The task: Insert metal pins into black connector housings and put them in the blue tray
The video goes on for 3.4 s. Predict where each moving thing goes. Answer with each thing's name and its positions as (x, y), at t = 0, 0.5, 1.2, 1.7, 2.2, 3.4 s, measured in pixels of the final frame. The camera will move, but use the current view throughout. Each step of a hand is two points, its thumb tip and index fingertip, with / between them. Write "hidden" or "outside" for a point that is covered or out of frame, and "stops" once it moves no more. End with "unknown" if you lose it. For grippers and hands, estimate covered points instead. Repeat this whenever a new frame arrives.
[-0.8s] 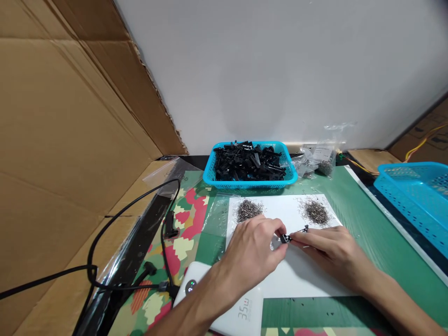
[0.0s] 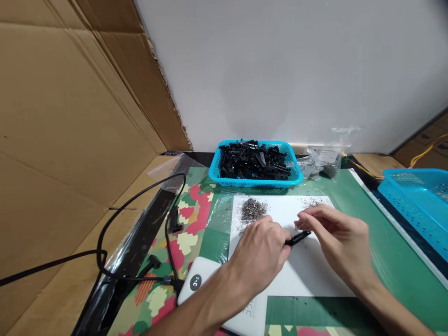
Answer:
black connector housing: (298, 238) (296, 239) (294, 239) (294, 239) (292, 238) (296, 216)
left hand: (286, 246)/(287, 251) (287, 245)/(285, 252) (285, 245)/(286, 253) (287, 243)/(288, 250) (287, 241)/(289, 246) (281, 219)/(284, 210)
right hand: (303, 215)/(302, 223) (297, 218)/(299, 230) (296, 220)/(299, 233) (298, 225)/(299, 237) (301, 225)/(298, 239) (315, 216)/(306, 209)

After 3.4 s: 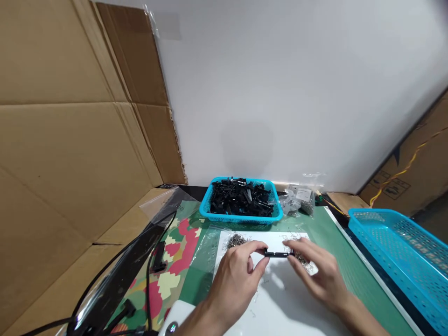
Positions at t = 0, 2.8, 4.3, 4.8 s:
left hand: (265, 257)/(268, 248) (254, 252)/(258, 261) (255, 215)/(250, 219) (265, 260)/(269, 260)
right hand: (293, 254)/(285, 246) (345, 220)/(350, 228) (285, 284)/(284, 281) (284, 268)/(286, 271)

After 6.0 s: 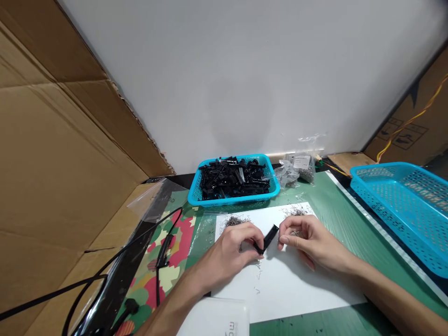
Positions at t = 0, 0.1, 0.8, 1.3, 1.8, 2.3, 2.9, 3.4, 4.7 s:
black connector housing: (268, 239) (266, 234) (264, 231) (262, 232) (261, 235) (263, 238) (266, 240) (269, 237) (271, 248)
left hand: (258, 255)/(262, 253) (259, 250)/(262, 248) (265, 249)/(262, 241) (255, 249)/(258, 241) (257, 249)/(255, 253) (261, 254)/(259, 257) (265, 256)/(263, 259) (270, 251)/(266, 245) (265, 253)/(264, 253)
right hand: (278, 237)/(281, 243) (277, 240)/(281, 246) (277, 245)/(281, 246) (277, 249)/(276, 255) (273, 247)/(272, 259) (272, 252)/(268, 260) (271, 253)/(266, 256) (286, 230)/(274, 224) (272, 230)/(270, 238)

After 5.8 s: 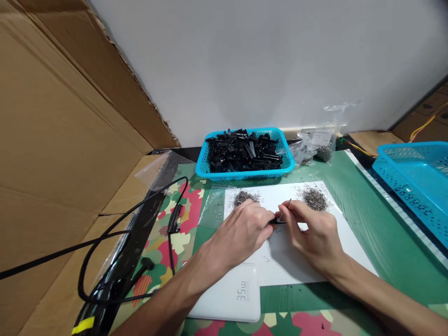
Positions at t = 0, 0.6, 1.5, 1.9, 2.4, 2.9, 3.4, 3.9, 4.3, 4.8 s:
black connector housing: (278, 219) (282, 212) (267, 205) (274, 204) (275, 202) (277, 204) (278, 206) (276, 207) (278, 208) (288, 216)
small metal pin: hidden hidden hidden hidden hidden hidden (289, 257) (289, 257) (291, 256) (292, 236)
left hand: (271, 225)/(268, 232) (275, 220)/(272, 215) (272, 220)/(267, 216) (271, 215)/(281, 212) (276, 216)/(278, 216) (277, 218)/(280, 218) (278, 221)/(280, 221) (277, 223)/(279, 221) (278, 224)/(279, 222) (290, 237)/(295, 241)
right hand: (285, 208)/(282, 216) (321, 178)/(322, 191) (306, 210)/(308, 214) (298, 206)/(297, 214) (296, 251)/(300, 254) (297, 253)/(300, 253) (296, 254)/(299, 259) (296, 261)/(297, 260) (295, 258)/(299, 262) (296, 239)/(296, 246)

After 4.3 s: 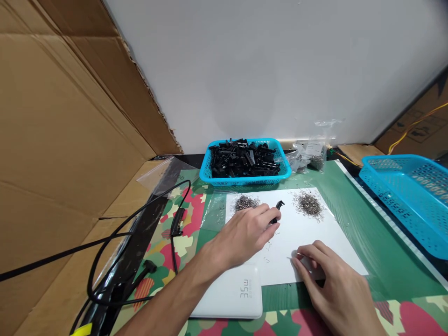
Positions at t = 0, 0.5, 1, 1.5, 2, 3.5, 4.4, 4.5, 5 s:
black connector housing: (277, 211) (287, 216) (289, 221) (290, 226) (290, 229) (286, 233) stops
small metal pin: (290, 258) (291, 236) (292, 230) (292, 234) (292, 237) (291, 223) (288, 220) (288, 221) hidden
left hand: (278, 226)/(279, 224) (289, 235)/(294, 240) (289, 240)/(290, 243) (287, 244)/(289, 246) (287, 243)/(289, 248) (278, 246)/(278, 244) (280, 242)/(277, 242) (281, 242)/(277, 242) (283, 240)/(278, 242)
right hand: (294, 258)/(298, 263) (295, 237)/(295, 245) (294, 236)/(292, 228) (290, 240)/(289, 236) (292, 242)/(293, 256) (294, 224)/(296, 234) (292, 225)/(292, 235) (292, 225)/(291, 234) (290, 224)/(292, 229)

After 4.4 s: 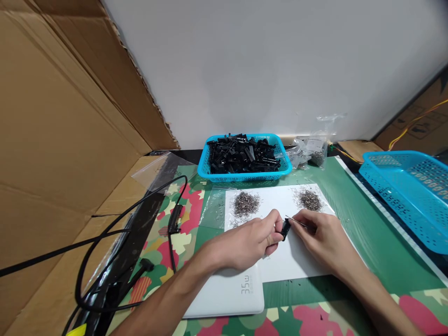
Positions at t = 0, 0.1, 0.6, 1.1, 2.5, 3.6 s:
black connector housing: (286, 229) (285, 229) (286, 227) (287, 227) (285, 229) (288, 217)
left hand: (281, 239)/(278, 238) (282, 238)/(278, 239) (284, 236)/(279, 238) (283, 237)/(278, 239) (283, 237)/(278, 239) (277, 237)/(278, 248)
right hand: (292, 221)/(292, 231) (292, 221)/(291, 231) (291, 220)/(292, 225) (293, 220)/(296, 230) (303, 216)/(298, 223) (290, 202)/(289, 212)

